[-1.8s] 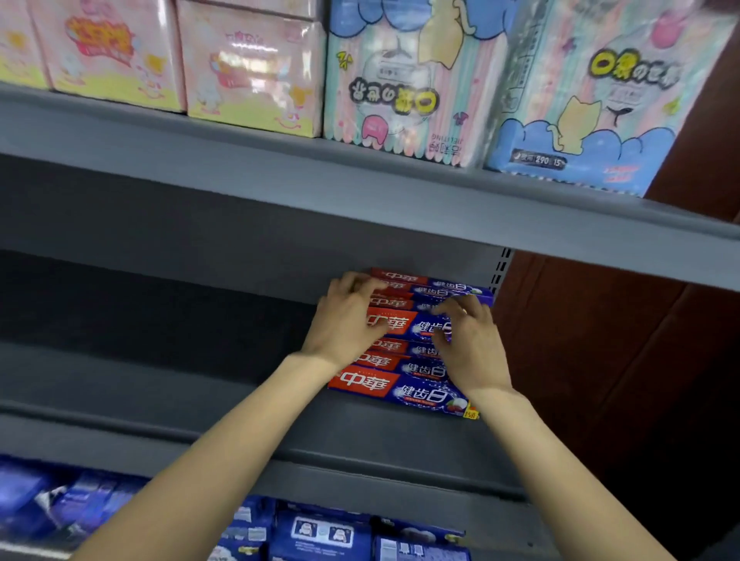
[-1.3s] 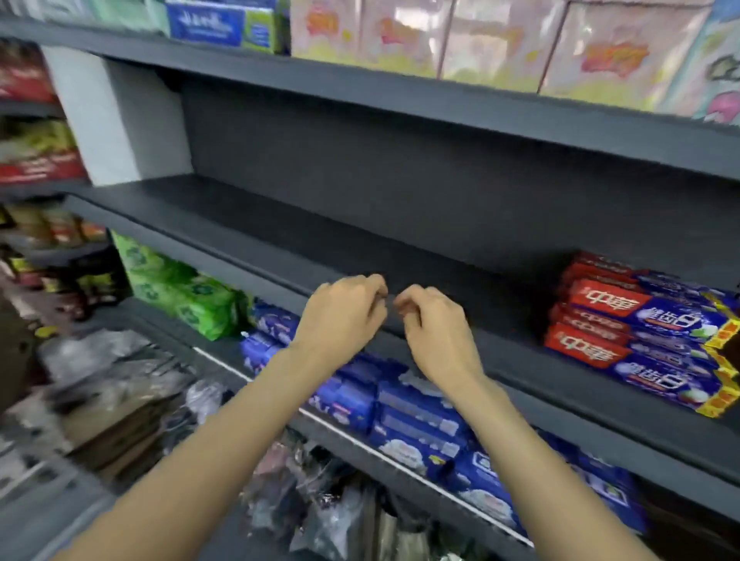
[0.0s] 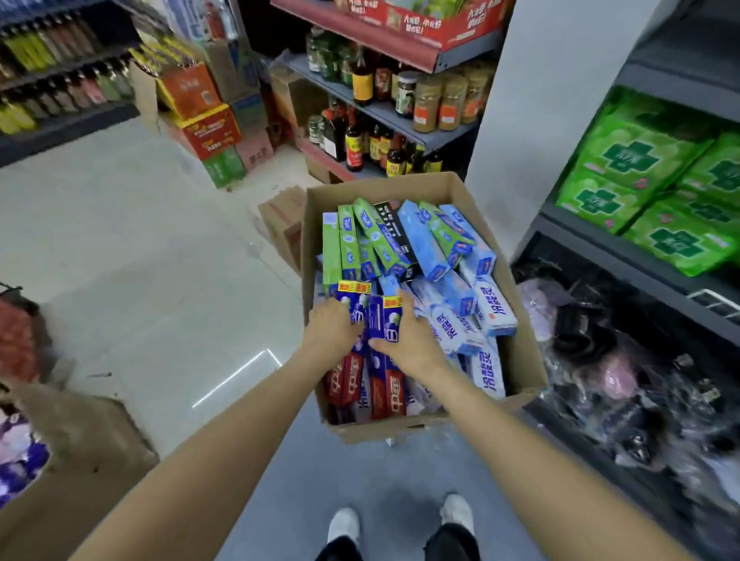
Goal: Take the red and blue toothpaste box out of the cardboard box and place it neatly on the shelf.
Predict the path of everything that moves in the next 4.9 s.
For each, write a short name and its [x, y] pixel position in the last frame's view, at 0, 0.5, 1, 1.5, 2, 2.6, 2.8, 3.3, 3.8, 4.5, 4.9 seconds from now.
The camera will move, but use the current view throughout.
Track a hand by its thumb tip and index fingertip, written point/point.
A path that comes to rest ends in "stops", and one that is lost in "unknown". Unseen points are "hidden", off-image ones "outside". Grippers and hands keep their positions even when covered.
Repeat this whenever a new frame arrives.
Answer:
red and blue toothpaste box: [350, 341] [421, 305] outside hidden hidden hidden hidden hidden hidden hidden hidden
red and blue toothpaste box: [385, 353] [473, 328] outside outside hidden hidden outside hidden hidden hidden hidden
left hand: [360, 319]/[342, 316] [446, 273]/[445, 272] outside unknown
right hand: [367, 341]/[400, 286] [476, 301]/[545, 256] outside unknown

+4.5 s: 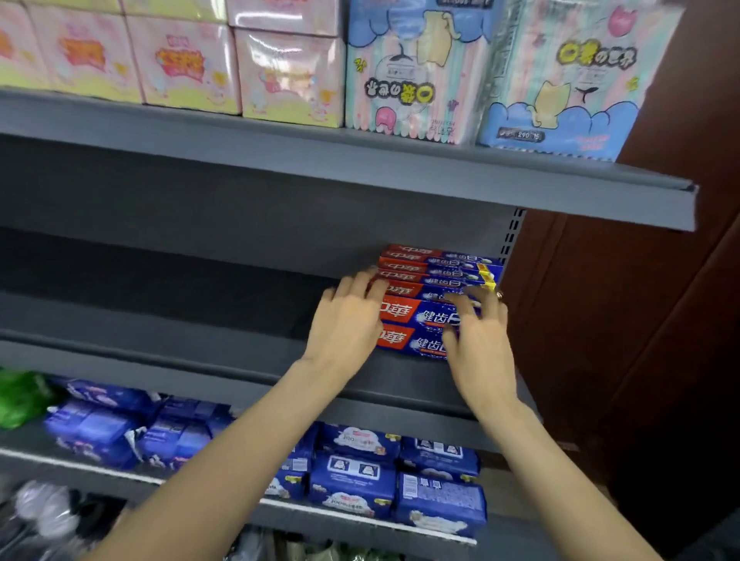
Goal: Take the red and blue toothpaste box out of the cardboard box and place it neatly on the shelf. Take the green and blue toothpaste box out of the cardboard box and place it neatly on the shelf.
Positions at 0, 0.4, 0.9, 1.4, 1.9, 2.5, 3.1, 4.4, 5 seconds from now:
green and blue toothpaste box: outside outside outside outside outside outside outside [130, 268] [180, 239]
light blue toothpaste box: outside outside outside outside outside outside outside [192, 253] [258, 262]
left hand: [375, 312]/[378, 276] [178, 362]/[187, 343] outside outside outside outside outside [154, 267]/[163, 254] [183, 246]/[198, 214]
right hand: [451, 328]/[452, 290] [236, 378]/[217, 355] outside outside outside outside outside [168, 258]/[186, 254] [266, 266]/[279, 249]

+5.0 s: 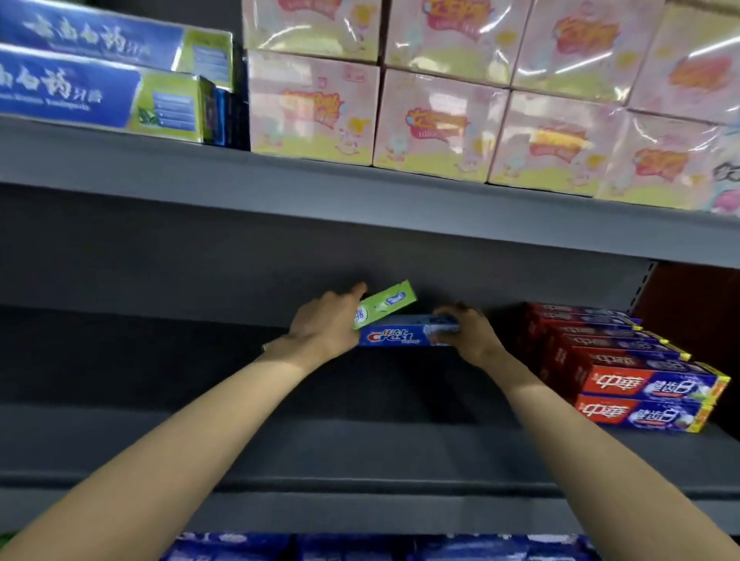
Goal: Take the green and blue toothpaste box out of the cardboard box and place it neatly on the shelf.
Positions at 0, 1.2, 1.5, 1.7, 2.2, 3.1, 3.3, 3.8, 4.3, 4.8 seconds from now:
green and blue toothpaste box: [353, 317] [401, 313] [420, 310] [431, 301] [418, 308] [420, 314] stops
left hand: [354, 325]/[363, 285] [355, 329]/[340, 296] [381, 326]/[364, 314] [398, 333]/[382, 330] [359, 321]/[359, 303] [277, 353]/[278, 333] [153, 428]/[156, 417] unknown
right hand: [432, 338]/[434, 317] [448, 311]/[450, 304] [453, 304]/[454, 309] [434, 286]/[430, 288] [404, 309]/[385, 280] [323, 361]/[318, 343] [209, 436]/[199, 408] outside unknown

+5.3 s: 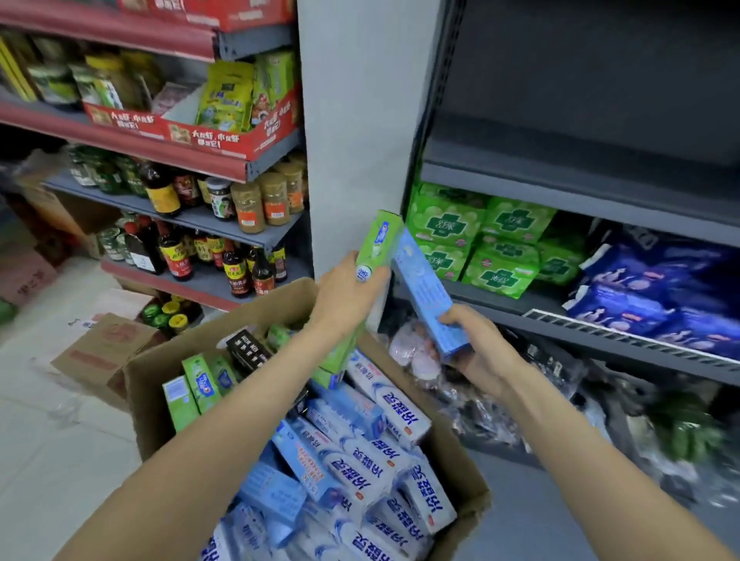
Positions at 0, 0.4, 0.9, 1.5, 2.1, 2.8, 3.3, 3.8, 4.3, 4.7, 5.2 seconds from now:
green and blue toothpaste box: [360, 295] [707, 275] outside outside outside outside outside outside outside outside outside
light blue toothpaste box: [427, 288] [678, 272] outside outside outside outside outside outside outside stops
left hand: [385, 263]/[377, 264] [721, 246]/[695, 244] outside outside outside outside outside outside outside outside outside
right hand: [437, 319]/[429, 310] [721, 300]/[729, 300] outside outside outside outside outside outside outside outside outside

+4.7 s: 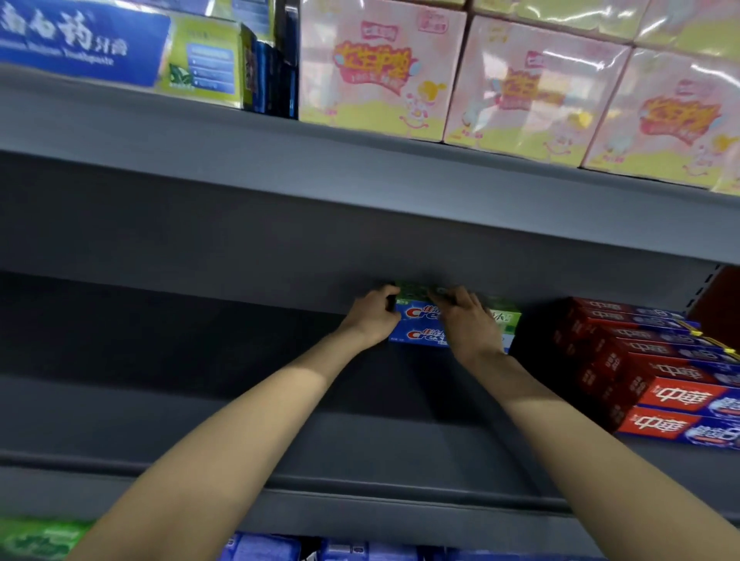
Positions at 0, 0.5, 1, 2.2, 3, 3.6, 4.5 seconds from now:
left hand: [397, 309]/[399, 287] [336, 344]/[351, 329] outside unknown
right hand: [450, 319]/[432, 280] [375, 359]/[358, 341] outside unknown

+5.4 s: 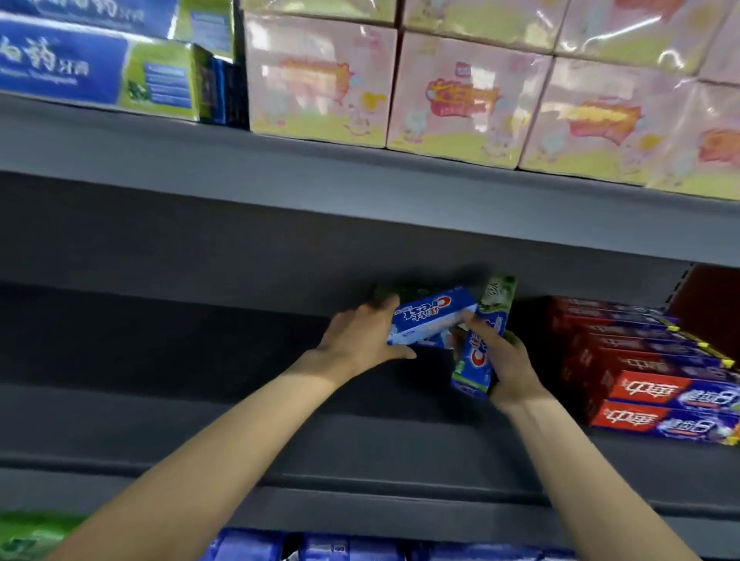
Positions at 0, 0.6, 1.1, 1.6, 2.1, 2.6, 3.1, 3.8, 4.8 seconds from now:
green and blue toothpaste box: [484, 335] [462, 329] [468, 314] [463, 299] [443, 319] [437, 328] [437, 328] hidden hidden
light blue toothpaste box: [419, 319] [405, 318] [437, 346] [438, 348] [438, 348] [438, 348] [438, 348] hidden hidden
left hand: [416, 348]/[397, 298] [427, 315]/[417, 316] [393, 340]/[378, 311] [442, 320]/[438, 325] [419, 310]/[418, 282] [368, 331]/[380, 302] [149, 426]/[168, 394] unknown
right hand: [460, 314]/[463, 320] [425, 351]/[454, 317] [480, 352]/[482, 301] [455, 291]/[450, 293] [458, 323]/[463, 301] [416, 343]/[413, 314] [195, 440]/[187, 412] unknown

